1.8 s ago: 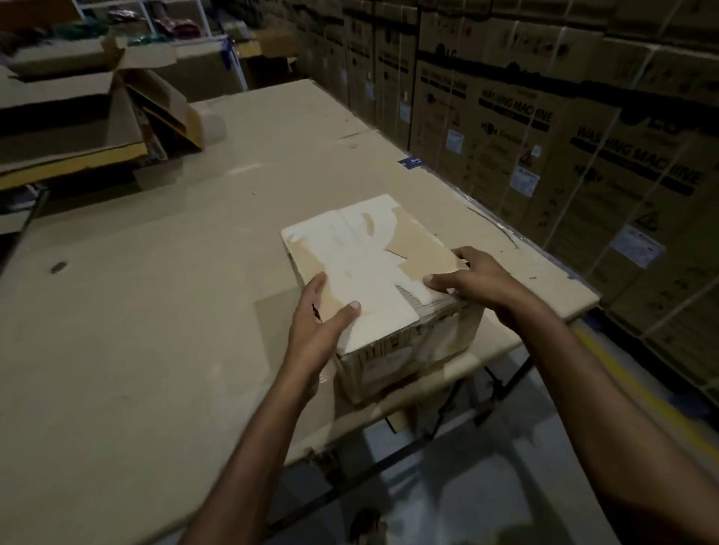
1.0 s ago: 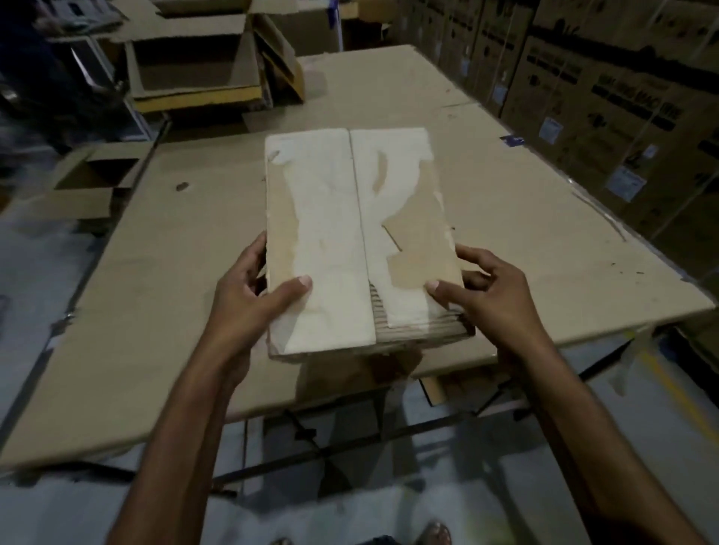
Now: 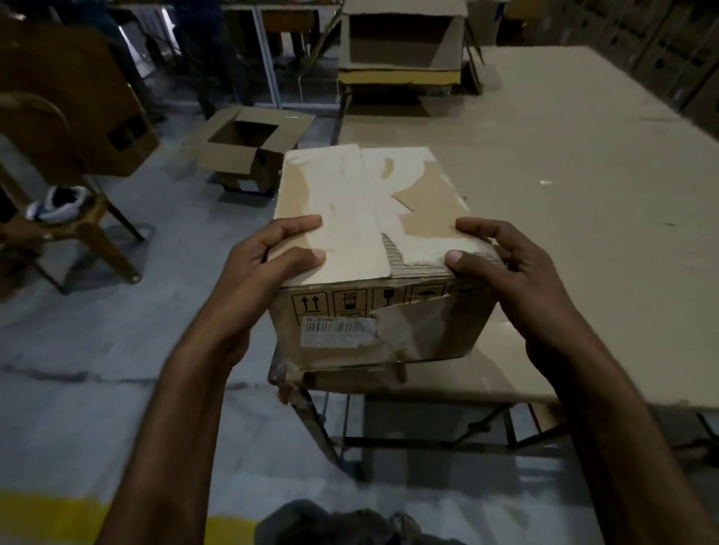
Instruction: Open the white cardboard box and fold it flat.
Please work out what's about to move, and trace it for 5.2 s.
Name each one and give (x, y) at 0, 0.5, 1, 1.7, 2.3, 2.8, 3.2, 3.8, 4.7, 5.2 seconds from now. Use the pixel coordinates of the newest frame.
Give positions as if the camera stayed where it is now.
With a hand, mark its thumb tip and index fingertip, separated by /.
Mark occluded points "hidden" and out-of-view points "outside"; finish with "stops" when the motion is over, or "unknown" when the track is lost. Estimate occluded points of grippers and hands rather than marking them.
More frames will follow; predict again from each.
white cardboard box: (380, 258) (191, 181) (138, 110) (186, 48) outside outside outside outside outside outside
left hand: (314, 250)/(321, 216) (136, 216)/(142, 191) (100, 171)/(101, 144) (156, 40)/(162, 27) outside outside outside outside outside outside
right hand: (455, 256)/(455, 223) (233, 232)/(258, 196) (172, 188)/(186, 158) (224, 31)/(216, 38) outside outside outside outside outside outside

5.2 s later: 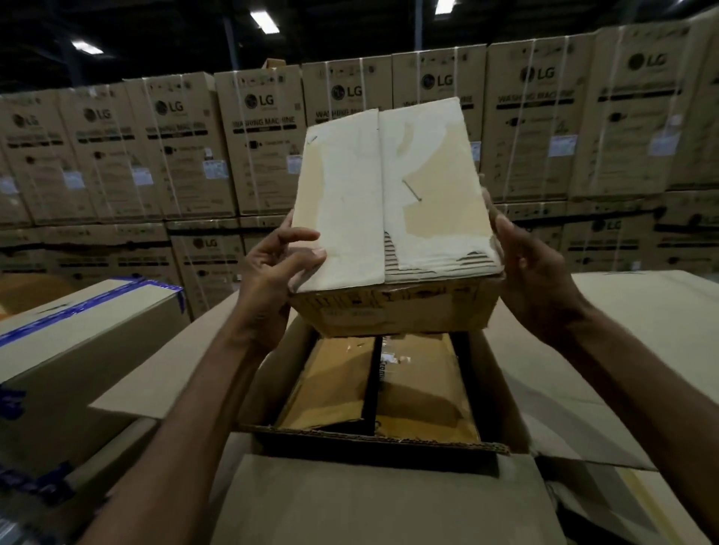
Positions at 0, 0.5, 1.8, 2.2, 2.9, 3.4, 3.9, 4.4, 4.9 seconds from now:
white cardboard box: (393, 222) (402, 233) (458, 284) (454, 272) (428, 267) (427, 263) (401, 209) (412, 281) (395, 293)
cardboard box with yellow-brown flaps: (376, 393) (376, 393) (376, 393) (383, 401) (370, 390) (393, 389) (406, 372) (395, 399) (373, 427)
left hand: (324, 253)/(318, 240) (330, 244)/(328, 223) (358, 304)/(370, 311) (385, 379)/(383, 363) (312, 385)/(319, 374) (409, 405)/(405, 385) (464, 417)/(470, 355) (322, 394)/(339, 373) (294, 283)/(328, 303)
right hand: (492, 222)/(481, 198) (508, 228)/(464, 237) (535, 240)/(529, 260) (533, 230)/(522, 259) (509, 229)/(499, 259) (510, 225)/(498, 259) (489, 190)/(455, 232) (487, 256)/(464, 266) (468, 277)/(448, 280)

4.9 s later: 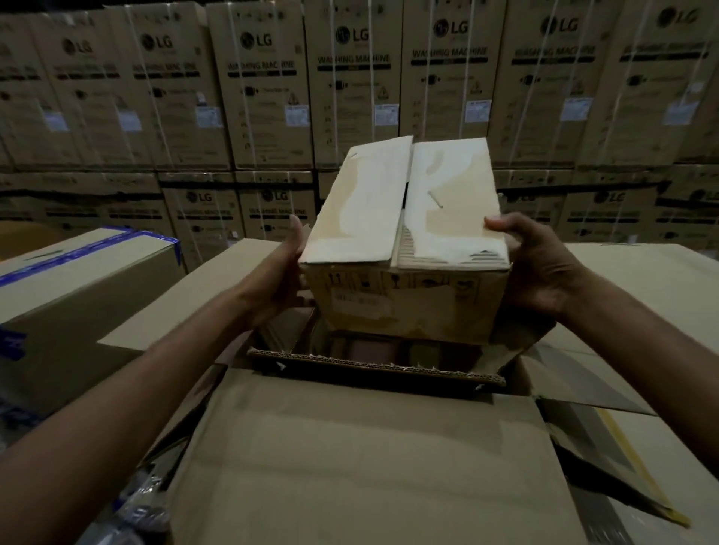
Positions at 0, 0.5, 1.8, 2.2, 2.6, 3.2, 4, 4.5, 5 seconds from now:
white cardboard box: (407, 242) (402, 256) (394, 292) (394, 293) (388, 294) (388, 287) (387, 292) (390, 290) (392, 209)
left hand: (304, 227)/(337, 250) (310, 252)/(328, 267) (337, 269)/(329, 277) (334, 263)/(325, 281) (330, 268)/(316, 292) (326, 256)/(319, 267) (328, 280)/(315, 271) (345, 268)/(335, 276) (340, 233)/(327, 214)
right hand: (483, 227)/(459, 232) (490, 246)/(459, 255) (441, 264)/(460, 272) (437, 265)/(457, 278) (435, 275)/(456, 285) (445, 259)/(456, 267) (435, 271)/(459, 299) (459, 235)/(440, 281) (469, 233)/(450, 212)

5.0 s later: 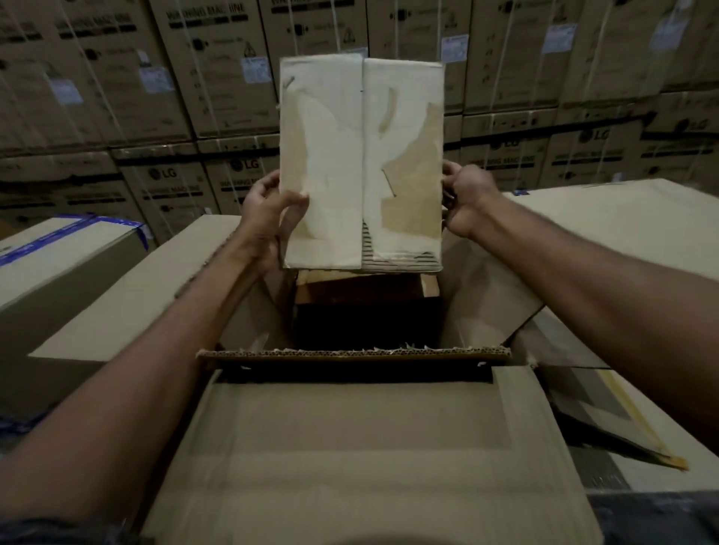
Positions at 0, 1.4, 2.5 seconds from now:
white cardboard box: (362, 166) (355, 182) (360, 161)
left hand: (304, 201)/(289, 180) (331, 195)/(311, 140) (279, 142)/(312, 154)
right hand: (451, 187)/(429, 164) (427, 180)/(408, 198) (420, 145)/(408, 175)

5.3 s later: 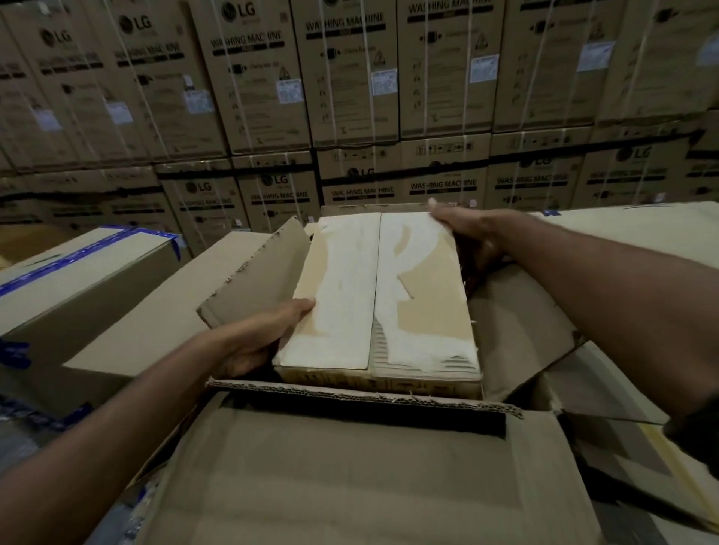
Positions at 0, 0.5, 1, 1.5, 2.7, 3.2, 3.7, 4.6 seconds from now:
white cardboard box: (382, 301) (388, 300) (390, 332) (391, 340) (364, 336) (380, 329) stops
left hand: (310, 294)/(319, 313) (308, 265)/(317, 285) (330, 318)/(323, 323) (358, 358)/(366, 334) (294, 307)/(298, 299) (289, 345)/(295, 313) (317, 358)/(332, 327) (343, 255)/(350, 324)
right hand: (428, 205)/(439, 261) (421, 207)/(437, 251) (421, 288)/(437, 292) (413, 316)/(420, 298) (383, 317)/(393, 296) (442, 277)/(429, 265) (486, 288)/(457, 269) (442, 329)/(416, 258)

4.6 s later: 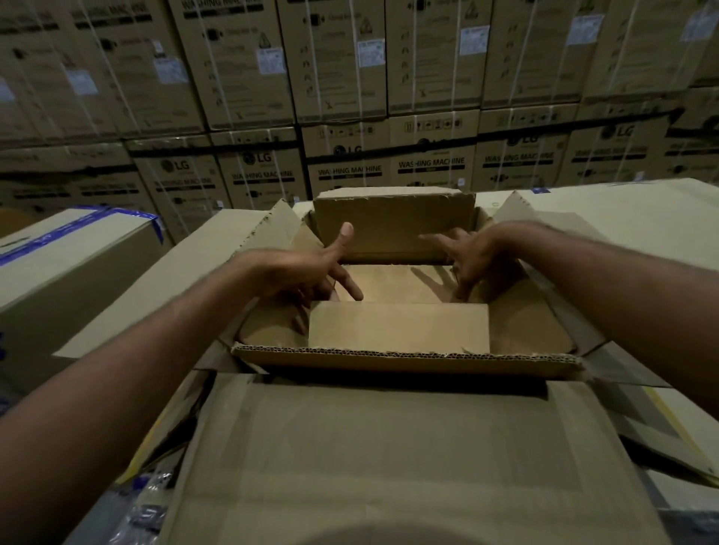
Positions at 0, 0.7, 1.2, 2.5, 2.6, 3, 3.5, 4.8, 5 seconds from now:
cardboard box with yellow-brown flaps: (399, 364) (399, 364) (399, 364) (399, 364) (399, 364) (399, 364) (403, 367) (408, 396) (364, 391)
large brown cardboard box: (399, 407) (399, 407) (399, 407) (399, 407) (399, 407) (399, 407) (399, 407) (425, 411) (416, 405)
left hand: (355, 227)/(360, 300) (350, 266)/(358, 340) (338, 342)/(359, 342) (352, 363)/(370, 343) (351, 360)/(371, 342) (349, 301)/(348, 321) (317, 325)/(330, 350) (189, 463)/(217, 445) (266, 508)/(277, 437)
right hand: (453, 303)/(422, 232) (451, 320)/(413, 243) (430, 256)/(416, 241) (444, 308)/(411, 235) (447, 305)/(412, 234) (450, 311)/(428, 260) (514, 371)/(476, 358) outside outside

